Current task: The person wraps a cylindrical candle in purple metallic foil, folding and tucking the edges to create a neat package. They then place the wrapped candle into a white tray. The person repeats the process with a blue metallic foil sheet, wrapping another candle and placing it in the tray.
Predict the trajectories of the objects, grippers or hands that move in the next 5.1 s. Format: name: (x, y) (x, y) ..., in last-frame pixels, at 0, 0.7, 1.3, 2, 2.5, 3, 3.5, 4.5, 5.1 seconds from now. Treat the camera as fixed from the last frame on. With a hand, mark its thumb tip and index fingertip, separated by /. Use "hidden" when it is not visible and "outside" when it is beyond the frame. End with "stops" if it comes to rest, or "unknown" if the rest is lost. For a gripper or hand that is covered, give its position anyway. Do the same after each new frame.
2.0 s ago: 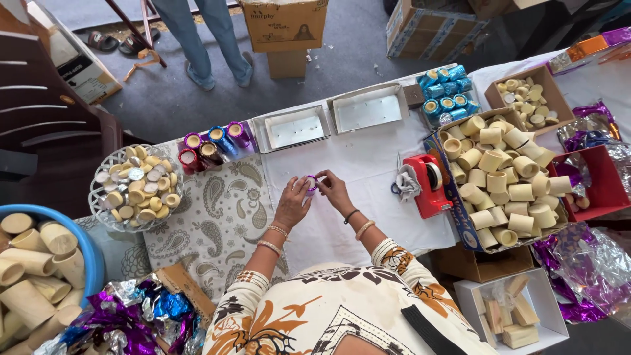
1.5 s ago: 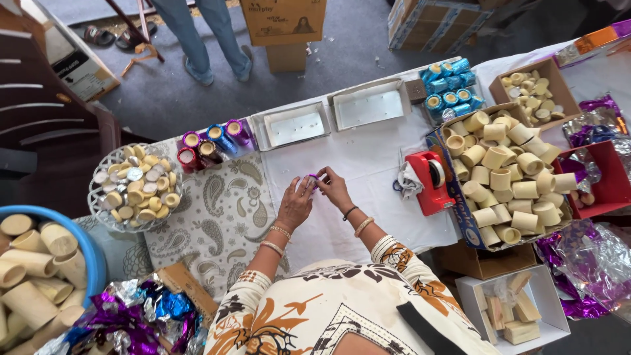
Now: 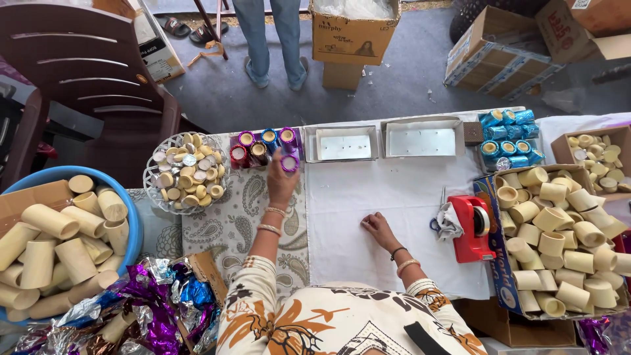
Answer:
purple foil-wrapped candle: (289, 164) (286, 151) (281, 150) stops
bare cream cylindrical candle: hidden hidden hidden hidden hidden hidden hidden (85, 239) (321, 255)
crumpled white rag: (449, 222) (449, 222) (449, 222) (449, 222) (449, 222) (449, 222) (449, 222) (442, 208) (412, 225)
left hand: (301, 169)/(280, 148) (290, 155)/(276, 134) (289, 155)/(270, 136) (334, 255)/(330, 229) (304, 241)/(299, 232) (229, 254)/(227, 255) (100, 252)/(83, 250) (107, 255)/(80, 255) (317, 266)/(318, 244)
right hand: (362, 223)/(364, 223) (363, 224)/(364, 225) (362, 224)/(364, 225) (374, 242)/(375, 240) (440, 247)/(439, 245) (485, 233)/(497, 234) (454, 233)/(458, 226) (443, 214)/(447, 215) (420, 228)/(418, 218)

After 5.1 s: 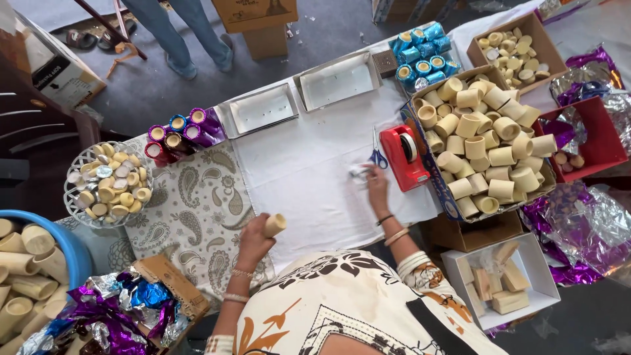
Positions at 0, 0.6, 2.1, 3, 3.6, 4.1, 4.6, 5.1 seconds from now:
bare cream cylindrical candle: (274, 226) hidden hidden (266, 213) (256, 207) (253, 235) stops
crumpled white rag: (360, 174) (301, 219) (280, 204) (296, 205) (304, 193) (310, 181) (283, 195) (279, 203)
left hand: (273, 237)/(268, 217) (301, 239)/(302, 218) (271, 186)/(273, 185) (292, 191)/(280, 181) (294, 195)/(273, 172) (293, 237)/(296, 233) (278, 271)/(278, 271) (200, 304)/(201, 309)
right hand: (368, 174)/(364, 166) (307, 228)/(300, 223) (280, 222)/(281, 196) (290, 219)/(290, 197) (301, 194)/(298, 196) (311, 182)/(309, 177) (287, 192)/(287, 186) (294, 200)/(287, 188)

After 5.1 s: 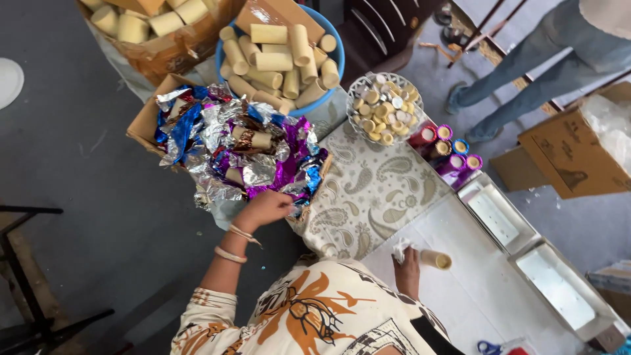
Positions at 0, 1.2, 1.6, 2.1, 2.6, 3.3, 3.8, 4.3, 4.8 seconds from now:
crumpled white rag: (401, 249) (395, 231) (402, 240) stops
blue metallic foil sheet with silver back: (182, 133) (246, 153) (261, 164) (274, 165) (279, 173) (276, 182) (271, 183) (262, 175) (269, 178)
left hand: (294, 208)/(287, 209) (267, 153)/(260, 153) (303, 168)/(297, 170) (251, 159)/(242, 149) (234, 160)/(230, 155) (229, 155)/(229, 152) (231, 158)/(228, 156) (235, 165)/(234, 156) (229, 167)/(227, 162)
right hand: (394, 256)/(404, 246) (395, 227)/(397, 216) (329, 202)/(334, 166) (298, 171)/(294, 160) (308, 172)/(305, 171) (307, 192)/(304, 184) (318, 195)/(301, 181) (273, 162)/(272, 139) (247, 157)/(249, 151)

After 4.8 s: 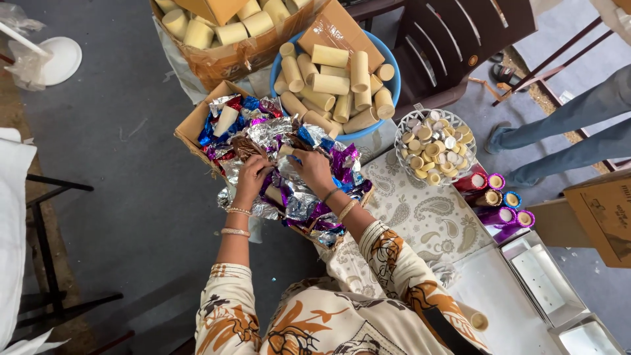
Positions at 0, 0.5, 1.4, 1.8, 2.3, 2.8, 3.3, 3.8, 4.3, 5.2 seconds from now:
blue metallic foil sheet with silver back: (308, 185) (338, 169) (422, 249) (432, 252) (470, 269) (473, 264) (478, 270) (465, 294) stops
crumpled copper foil sheet: (244, 150) (216, 143) (202, 126) (231, 126) stops
left hand: (271, 168)/(269, 163) (250, 158)/(238, 146) (225, 136)/(219, 134) (315, 174)/(315, 169) (442, 261)/(471, 250) (441, 252)/(470, 236) (445, 260)/(472, 236) (452, 257)/(453, 251) (463, 247)/(456, 247) (449, 230)/(446, 238)
right hand: (290, 161)/(293, 156) (343, 152)/(347, 137) (440, 241)/(447, 237) (454, 244)/(465, 241) (490, 284)/(508, 284) (475, 311)/(482, 311) (492, 321)/(514, 314) (498, 304)/(498, 300) (509, 303)/(504, 304) (516, 304)/(501, 308)

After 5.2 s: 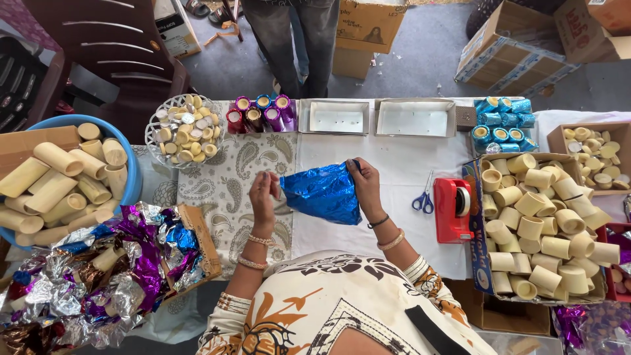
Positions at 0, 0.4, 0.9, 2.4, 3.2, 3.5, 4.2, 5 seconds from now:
blue metallic foil sheet with silver back: (322, 193) (326, 209) (322, 205) (351, 207) (335, 192) (335, 174) (327, 188) (328, 203)
left hand: (268, 173)/(277, 178) (308, 185)/(310, 181) (311, 186)/(314, 184) (335, 192)/(331, 190) (313, 182)/(310, 162) (311, 178)/(316, 170) (295, 183)/(301, 176) (313, 213)/(314, 182)
right hand: (348, 160)/(347, 173) (346, 158)/(342, 163) (318, 194)/(323, 185) (435, 225)/(434, 225) (464, 244)/(476, 247) (438, 229)/(442, 226) (354, 180)/(351, 183) (349, 181)/(346, 175)

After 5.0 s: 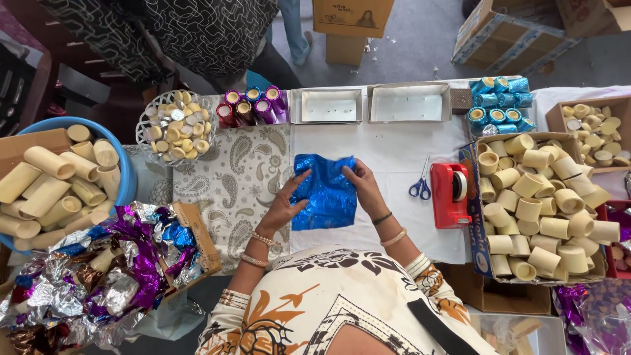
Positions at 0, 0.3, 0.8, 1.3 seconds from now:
left hand: (309, 203)/(308, 172) (302, 186)/(301, 169) (296, 192)/(285, 163) (296, 194)/(294, 168)

